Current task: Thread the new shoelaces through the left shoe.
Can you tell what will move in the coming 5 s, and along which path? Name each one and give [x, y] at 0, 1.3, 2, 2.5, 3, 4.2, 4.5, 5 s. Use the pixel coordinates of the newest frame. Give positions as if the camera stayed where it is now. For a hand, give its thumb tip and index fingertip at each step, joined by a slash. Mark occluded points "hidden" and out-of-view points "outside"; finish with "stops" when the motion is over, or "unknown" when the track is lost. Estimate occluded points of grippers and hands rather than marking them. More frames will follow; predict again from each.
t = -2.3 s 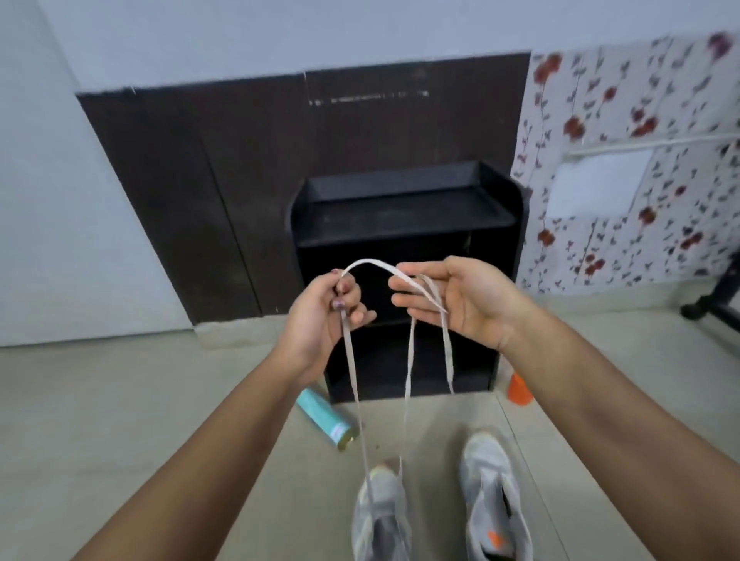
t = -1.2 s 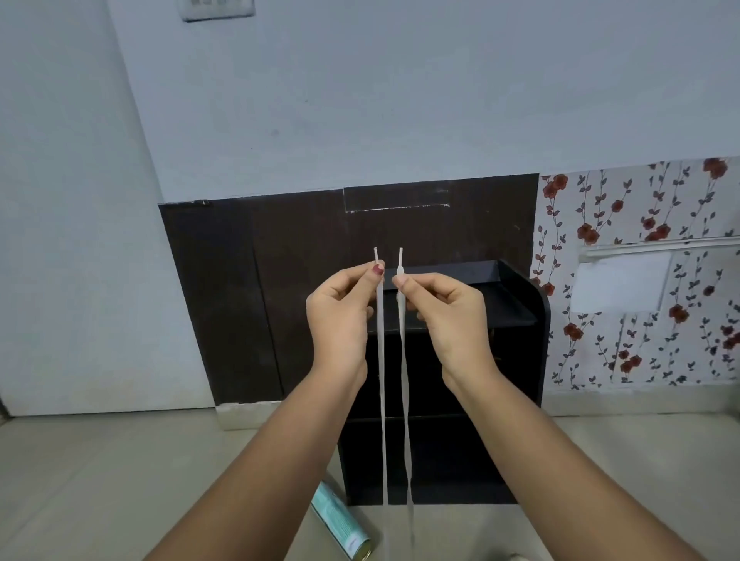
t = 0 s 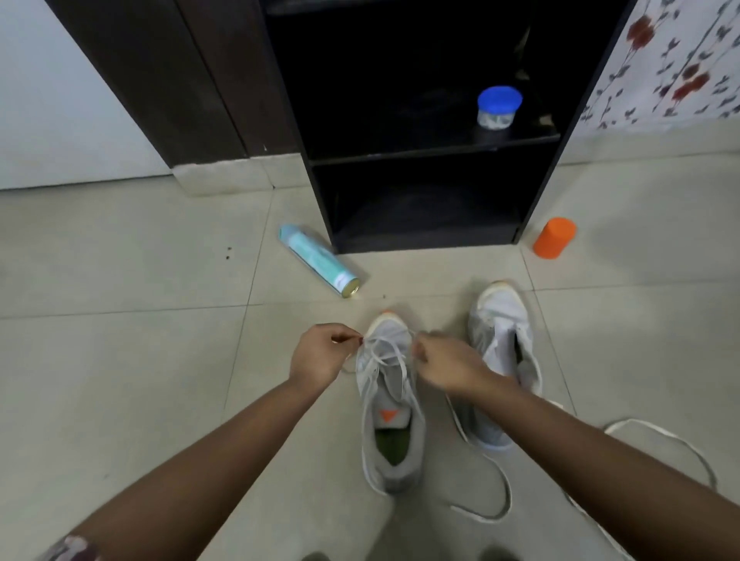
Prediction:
white shoelace: [385, 350] [403, 393] [400, 395] [408, 369] [400, 366] [396, 353] [395, 354] [397, 360]
white sneaker with green insole: [391, 405] [394, 381] [390, 378] [392, 391] [388, 406] [380, 395] stops
left hand: [360, 340]/[364, 342] [396, 366]/[394, 372] [391, 369]/[390, 374] [372, 380]/[359, 359] [371, 374]/[362, 370] [359, 374]/[356, 360] [357, 375]/[357, 357] [365, 369]/[363, 351]
right hand: [416, 355]/[415, 351] [414, 380]/[409, 363] [410, 367]/[399, 367] [469, 313]/[470, 315] [425, 355]/[423, 364] [441, 339]/[439, 308] [423, 337]/[425, 339] [410, 352]/[415, 353]

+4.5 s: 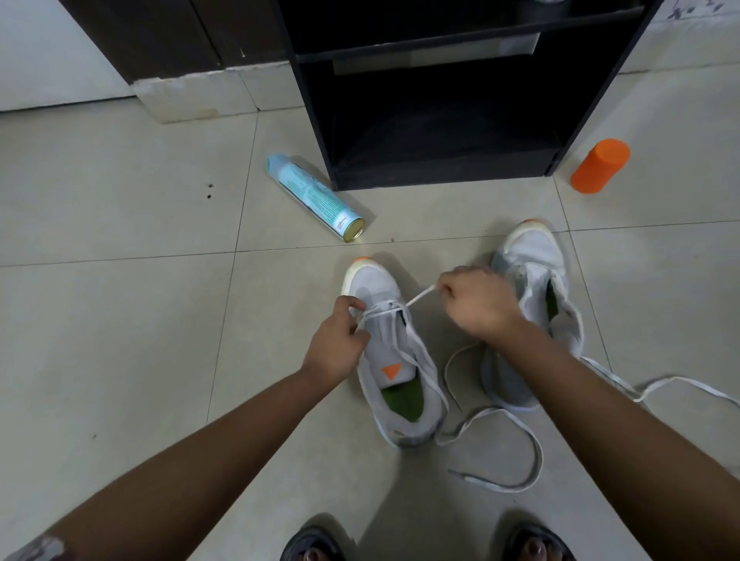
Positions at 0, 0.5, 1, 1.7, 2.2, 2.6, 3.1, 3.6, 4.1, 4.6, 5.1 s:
white shoelace: [407, 305] [410, 312] [433, 387] [442, 318] [442, 328] [450, 350] [385, 337] [373, 348] [375, 345] [373, 324] [379, 322]
white sneaker with green insole: [391, 356] [397, 358] [424, 418] [424, 418] [424, 418] [424, 418] [393, 359] [386, 360] [389, 360] [396, 365] [398, 365]
left hand: [362, 330]/[363, 309] [372, 323]/[369, 302] [427, 347]/[445, 332] [407, 312]/[401, 342] [416, 342]/[410, 359] [416, 350]/[414, 346] [362, 327]/[377, 321] [364, 324]/[372, 317] [354, 319]/[359, 326] [252, 313]/[261, 311] [324, 307]/[325, 310]
right hand: [441, 285]/[442, 288] [425, 303]/[431, 304] [431, 397]/[436, 424] [482, 296]/[480, 322] [489, 289]/[490, 292] [449, 295]/[437, 297] [399, 317]/[399, 321] [387, 324]/[386, 329] [380, 336]/[391, 377] [420, 366]/[428, 347] [424, 362]/[430, 347]

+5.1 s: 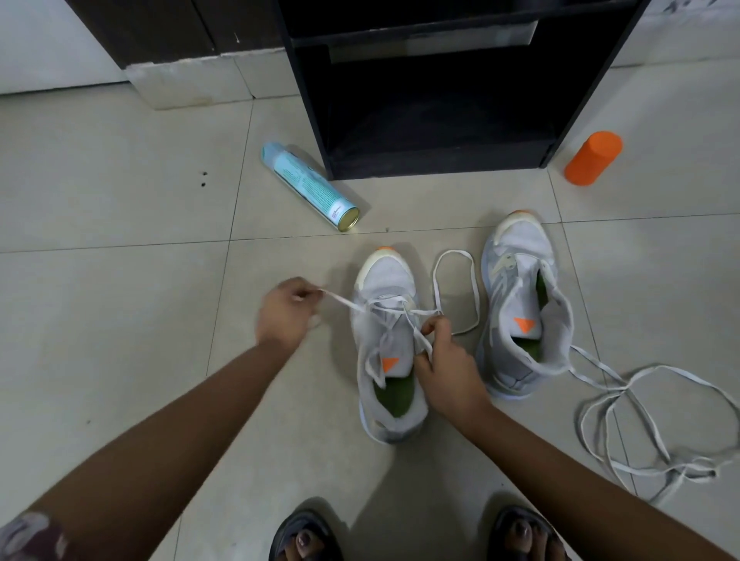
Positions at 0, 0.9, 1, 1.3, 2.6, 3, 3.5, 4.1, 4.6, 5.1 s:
white shoelace: [372, 310] [382, 306] [385, 305] [376, 306] [355, 282] [362, 284] [415, 290] [389, 305] [413, 288] [392, 305]
left hand: [318, 295]/[319, 298] [348, 311]/[356, 299] [364, 313]/[362, 315] [311, 294]/[310, 301] [388, 305]/[385, 312] [384, 306]/[387, 307] [357, 293]/[363, 302] [371, 294]/[372, 314] [387, 278]/[406, 270] [296, 307]/[288, 315]
right hand: [416, 349]/[422, 335] [416, 349]/[422, 337] [416, 349]/[422, 337] [419, 347]/[427, 335] [397, 299]/[380, 269] [371, 288]/[379, 299] [503, 282]/[521, 294] [400, 295]/[410, 321] [430, 288]/[427, 302] [468, 294]/[449, 302]

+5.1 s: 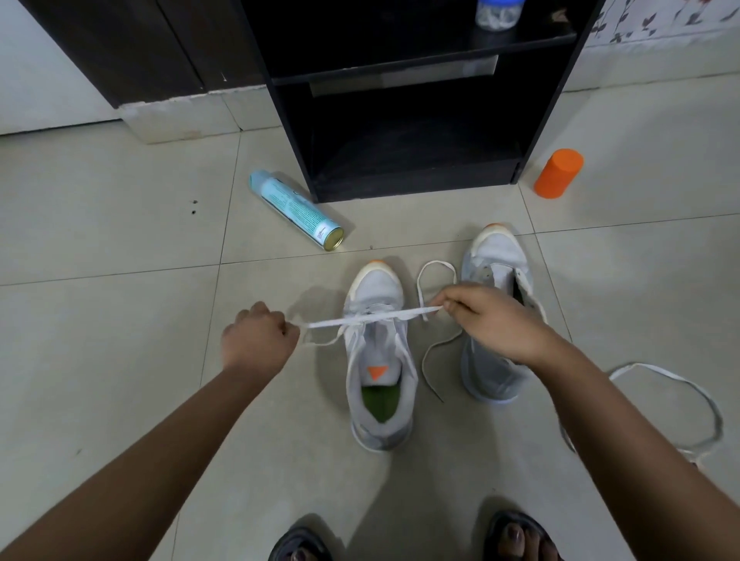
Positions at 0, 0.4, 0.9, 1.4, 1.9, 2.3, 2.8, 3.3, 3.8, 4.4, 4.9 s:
white shoelace: [376, 317] [386, 321] [389, 322] [392, 322] [394, 319] [395, 318] [387, 319] [405, 318] [389, 317] [398, 316] [399, 320]
left hand: [284, 324]/[277, 333] [378, 323]/[391, 315] [381, 322]/[384, 322] [383, 324]/[387, 322] [390, 326]/[389, 332] [378, 331]/[379, 307] [366, 332]/[347, 336] [343, 336]/[337, 336] [353, 335]/[344, 331] [340, 330]/[334, 330] [379, 306]/[377, 292]
right hand: [445, 302]/[429, 311] [398, 320]/[386, 318] [394, 323]/[395, 318] [406, 334]/[394, 322] [406, 330]/[396, 321] [415, 314]/[412, 316] [427, 330]/[429, 326] [480, 262]/[501, 278] [407, 317]/[418, 312] [454, 304]/[456, 313] [407, 299]/[394, 314]

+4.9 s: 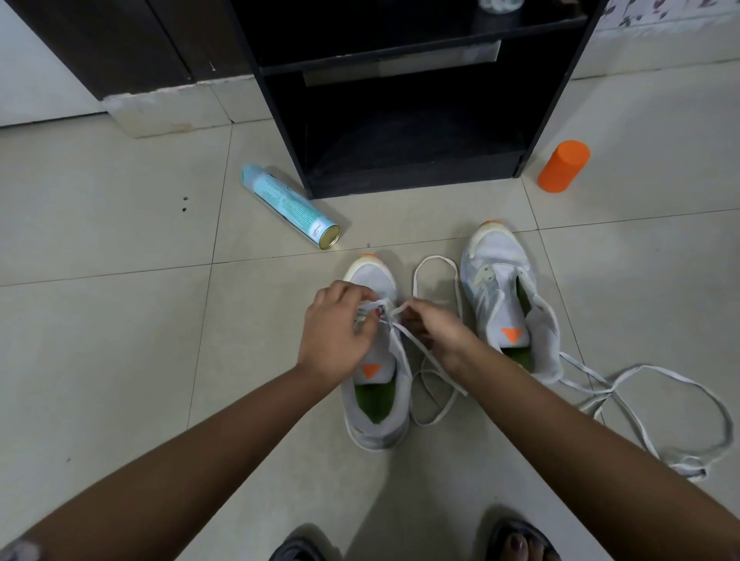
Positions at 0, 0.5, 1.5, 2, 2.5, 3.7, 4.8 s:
white shoelace: [397, 324] [419, 291] [432, 353] [405, 335] [358, 322] stops
left hand: [376, 309]/[374, 294] [388, 310]/[399, 312] [387, 380]/[379, 391] [359, 331]/[342, 317] [341, 342]/[352, 339] [271, 307]/[280, 306] [304, 312]/[307, 317]
right hand: [406, 301]/[392, 317] [486, 224]/[466, 225] [503, 263]/[497, 258] [432, 294]/[437, 295] [366, 325]/[368, 326] [398, 365]/[410, 348] [401, 356]/[412, 349]

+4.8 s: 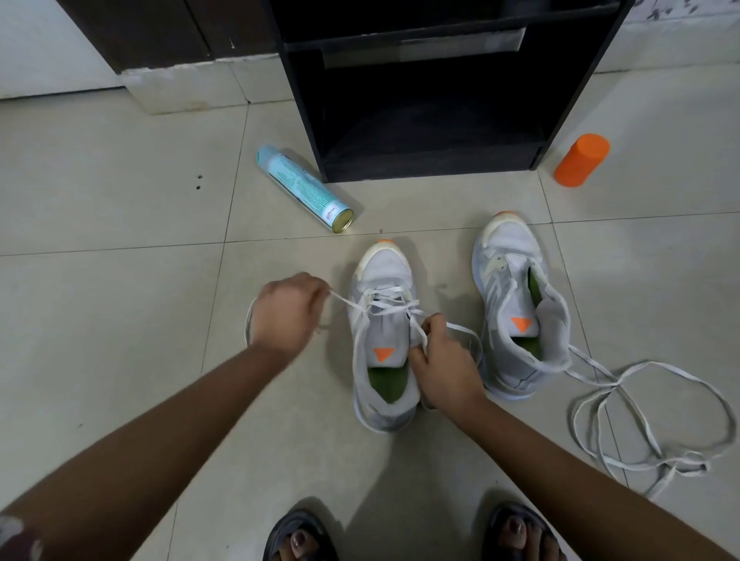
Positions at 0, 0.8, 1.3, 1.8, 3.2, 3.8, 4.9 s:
white shoelace: [372, 308] [388, 306] [391, 303] [392, 289] [390, 306] [392, 307] [397, 306]
left hand: [317, 293]/[319, 298] [355, 310]/[360, 312] [365, 276]/[375, 295] [356, 283]/[364, 302] [341, 293]/[348, 291] [384, 313]/[387, 313] [398, 316]/[390, 330]
right hand: [412, 340]/[423, 334] [429, 299]/[432, 307] [431, 288]/[421, 292] [423, 288]/[434, 303] [440, 307]/[428, 324] [403, 336]/[408, 318] [419, 315]/[403, 309]

